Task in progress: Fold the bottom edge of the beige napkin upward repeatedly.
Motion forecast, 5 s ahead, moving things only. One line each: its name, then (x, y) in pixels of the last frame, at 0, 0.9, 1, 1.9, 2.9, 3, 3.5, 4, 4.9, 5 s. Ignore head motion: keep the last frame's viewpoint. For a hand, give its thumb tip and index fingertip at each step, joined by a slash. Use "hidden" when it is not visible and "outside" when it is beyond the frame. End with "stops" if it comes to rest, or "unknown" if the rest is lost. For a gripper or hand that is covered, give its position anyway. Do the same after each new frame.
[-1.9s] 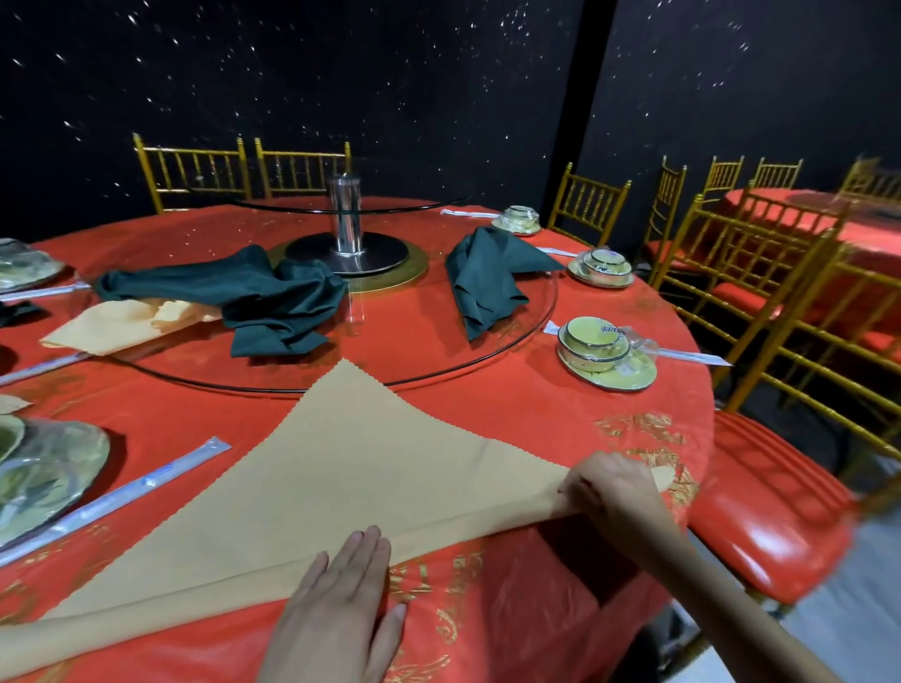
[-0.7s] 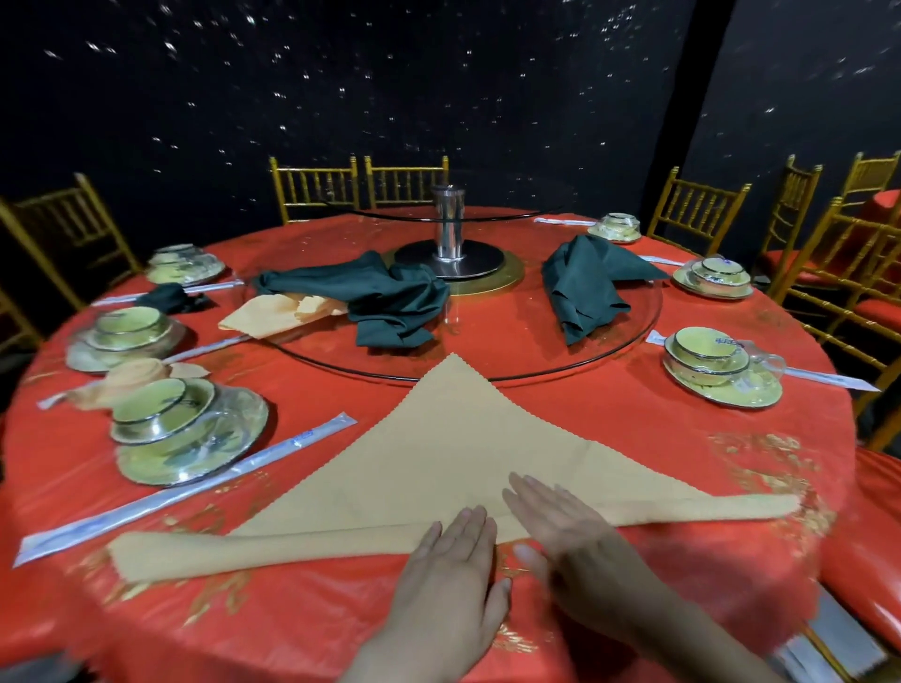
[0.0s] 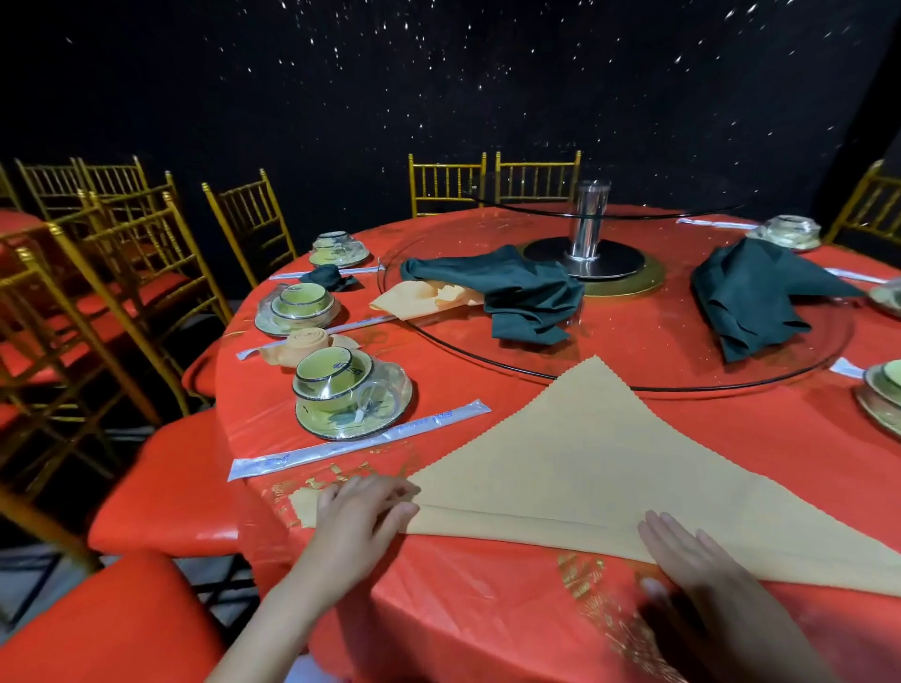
left hand: (413, 505)/(417, 494) (470, 503)/(461, 492) (539, 550)/(532, 531) (536, 506)/(531, 504) (671, 596)/(621, 536) (669, 596)/(620, 537) (706, 603)/(678, 500) (575, 567)/(550, 543) (486, 521)/(482, 476) (529, 548)/(538, 514)
right hand: (641, 555)/(642, 526) (641, 570)/(642, 527) (643, 571)/(642, 527) (665, 532)/(666, 526) (794, 552)/(791, 520) (843, 569)/(826, 513) (766, 532)/(777, 487) (651, 557)/(667, 514) (649, 556)/(663, 523) (647, 557)/(662, 534)

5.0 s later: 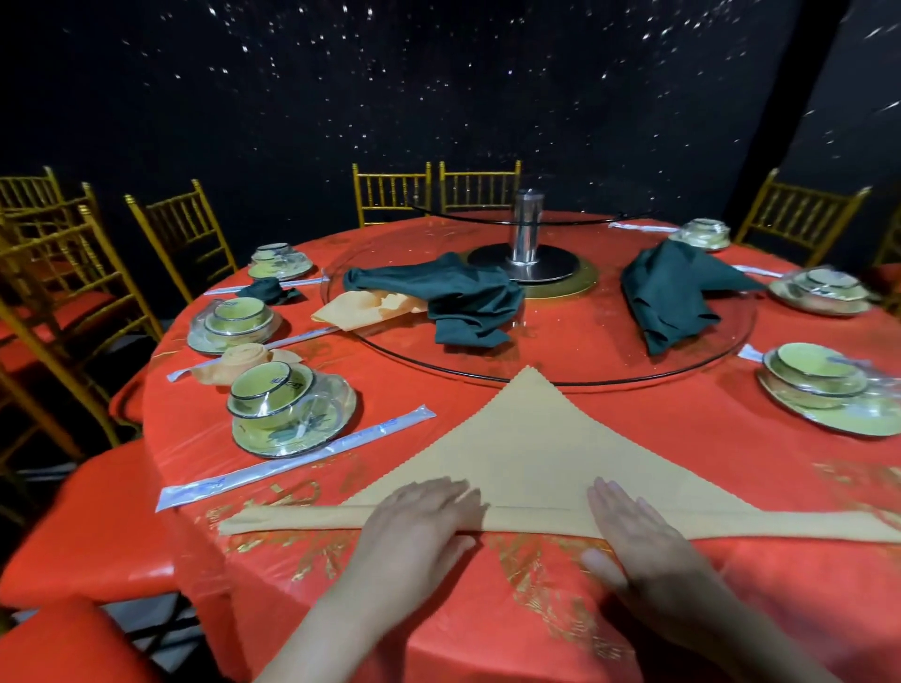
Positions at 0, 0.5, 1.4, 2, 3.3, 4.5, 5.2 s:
left hand: (471, 546)/(480, 513) (477, 538)/(482, 539) (603, 546)/(569, 542) (605, 554)/(561, 540) (414, 568)/(413, 536) (480, 527)/(476, 531) (530, 507)/(539, 491)
right hand: (583, 542)/(598, 520) (599, 536)/(600, 536) (598, 508)/(593, 507) (764, 518)/(758, 473) (584, 521)/(583, 499) (582, 527)/(570, 475) (584, 509)/(583, 503)

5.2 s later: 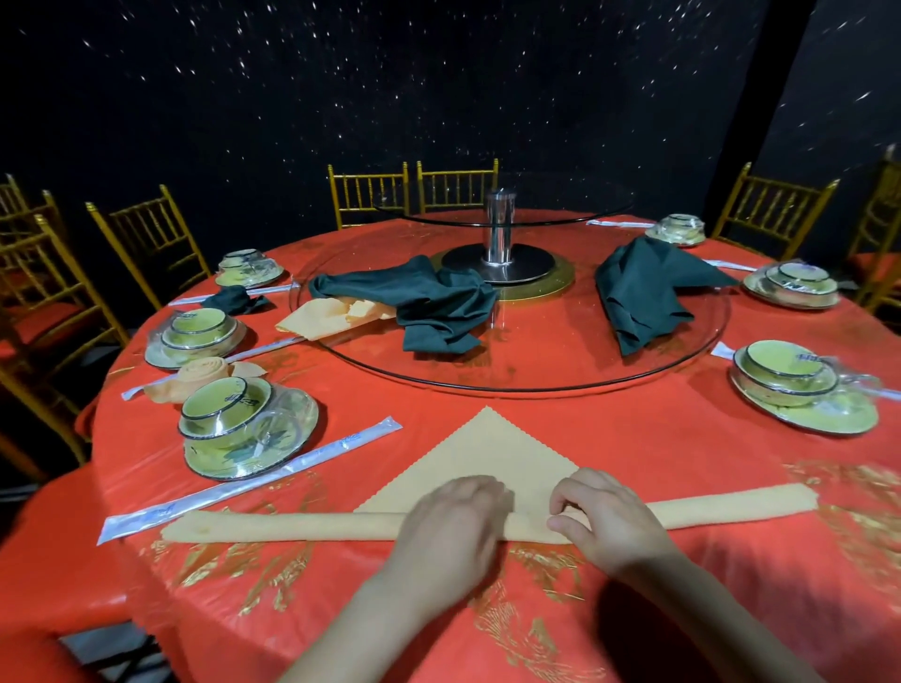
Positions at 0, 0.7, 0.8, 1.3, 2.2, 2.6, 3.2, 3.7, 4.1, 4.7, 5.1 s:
beige cloth napkin: (493, 476) (492, 495) (491, 493) (491, 491) (489, 499) (478, 504) (486, 498) (487, 512) (486, 505) (496, 494) (496, 494)
left hand: (492, 523)/(504, 505) (550, 559)/(525, 543) (548, 558)/(524, 544) (543, 575)/(528, 549) (404, 571)/(404, 541) (299, 571)/(325, 494) (395, 561)/(402, 532) (406, 547)/(417, 538) (427, 511)/(433, 504) (532, 547)/(529, 546) (533, 546)/(520, 541)
right hand: (550, 522)/(550, 515) (652, 518)/(675, 529) (666, 515)/(696, 517) (680, 474)/(723, 442) (536, 549)/(545, 524) (536, 546)/(544, 510) (547, 535)/(543, 538) (558, 547)/(546, 545) (555, 519)/(542, 513) (634, 517)/(627, 519) (730, 507)/(741, 482)

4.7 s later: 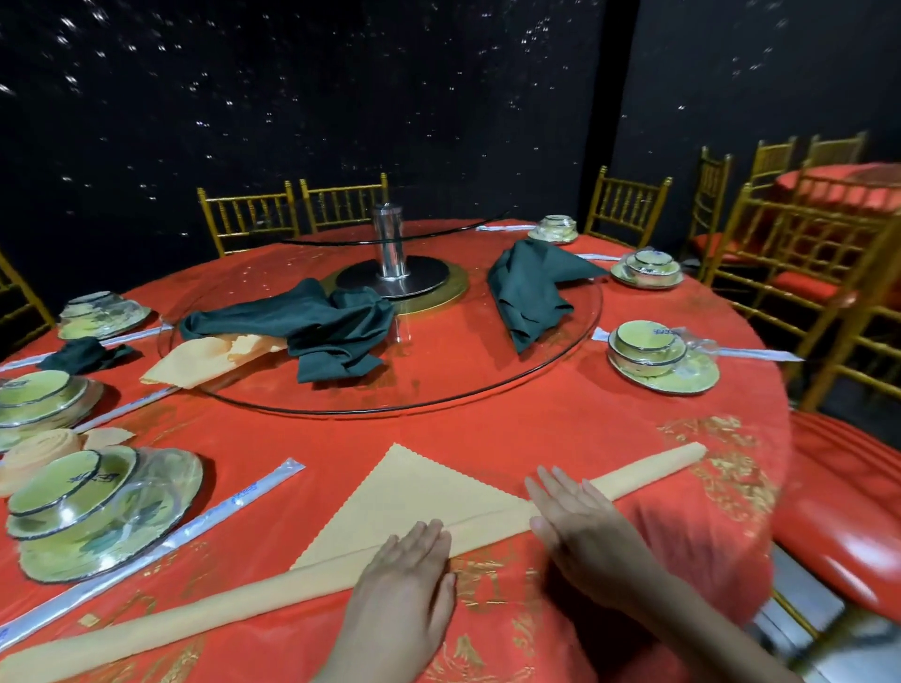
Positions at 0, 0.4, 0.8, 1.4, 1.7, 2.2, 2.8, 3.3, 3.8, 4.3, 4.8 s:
beige cloth napkin: (411, 515) (411, 516) (412, 518) (407, 528) (400, 533) (389, 538) (402, 531) (399, 548) (396, 521) (414, 528) (418, 529)
left hand: (449, 564)/(451, 561) (450, 562)/(442, 558) (449, 564)/(445, 566) (371, 626)/(344, 595) (283, 640)/(249, 571) outside/(134, 583) (329, 612)/(335, 605) (322, 565)/(316, 561) (458, 599)/(450, 551) (483, 563)/(458, 555) (487, 570)/(453, 554)
right hand: (542, 507)/(539, 509) (619, 479)/(628, 452) (603, 479)/(605, 454) (472, 572)/(467, 526) (471, 558)/(470, 523) (466, 555)/(468, 513) (478, 566)/(465, 543) (465, 528)/(450, 516) (466, 535)/(458, 540) (528, 532)/(520, 519) (606, 503)/(603, 490)

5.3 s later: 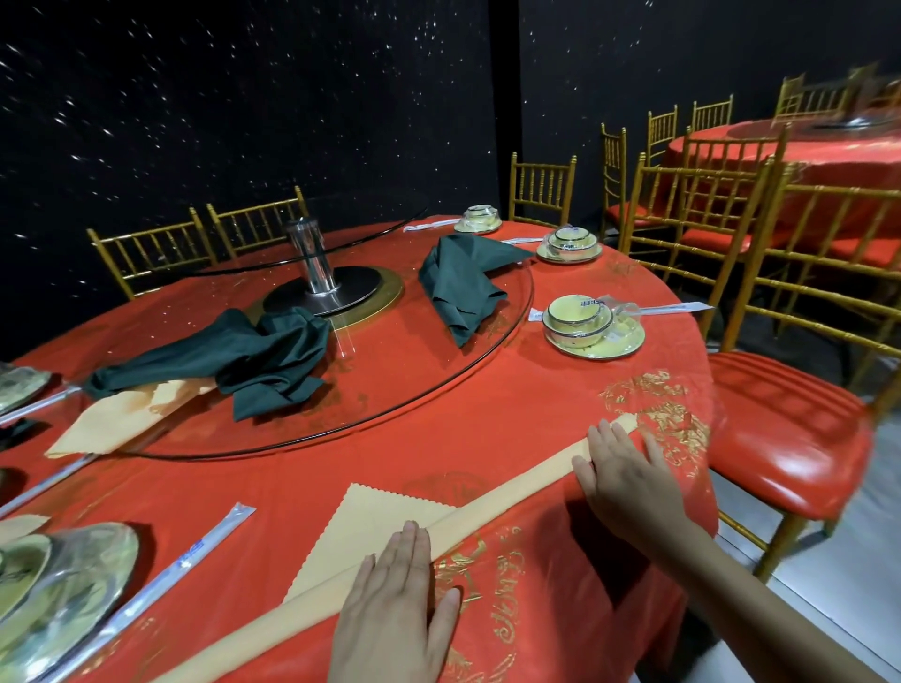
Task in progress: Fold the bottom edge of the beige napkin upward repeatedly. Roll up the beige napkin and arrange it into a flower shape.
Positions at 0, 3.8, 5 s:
beige cloth napkin: (377, 549) (295, 601) (317, 601)
left hand: (449, 588)/(419, 589) (584, 565)/(549, 535) (604, 534)/(572, 504)
right hand: (580, 457)/(594, 437) (560, 576)/(510, 566) (568, 489)/(559, 495)

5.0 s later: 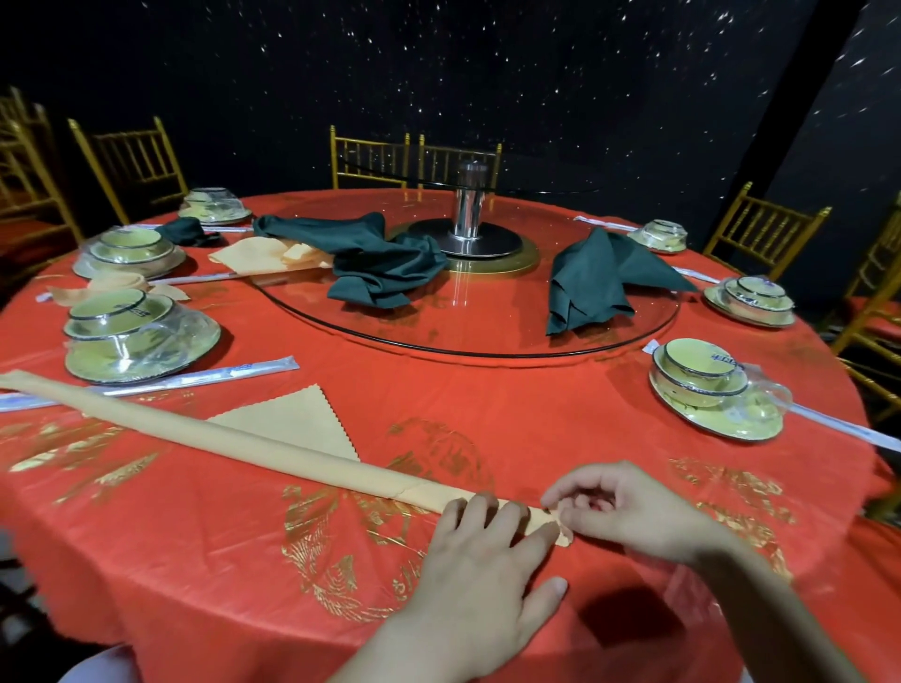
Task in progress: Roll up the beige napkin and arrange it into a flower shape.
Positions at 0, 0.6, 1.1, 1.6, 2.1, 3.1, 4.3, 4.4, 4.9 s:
beige cloth napkin: (279, 448) (280, 451) (290, 456) (292, 456) (290, 455) (295, 461) (309, 463) stops
left hand: (564, 584)/(553, 536) (540, 553)/(530, 540) (573, 591)/(549, 581) (576, 584)/(552, 540) (562, 574)/(542, 579) (561, 579)/(552, 571) (538, 588)/(515, 597) (529, 585)/(505, 590) (528, 602)/(494, 589)
right hand: (557, 517)/(541, 514) (582, 522)/(550, 511) (566, 563)/(556, 562) (566, 556)/(553, 550) (547, 550)/(542, 536) (553, 559)/(539, 549) (533, 549)/(516, 547) (522, 541)/(509, 534) (529, 562)/(497, 545)

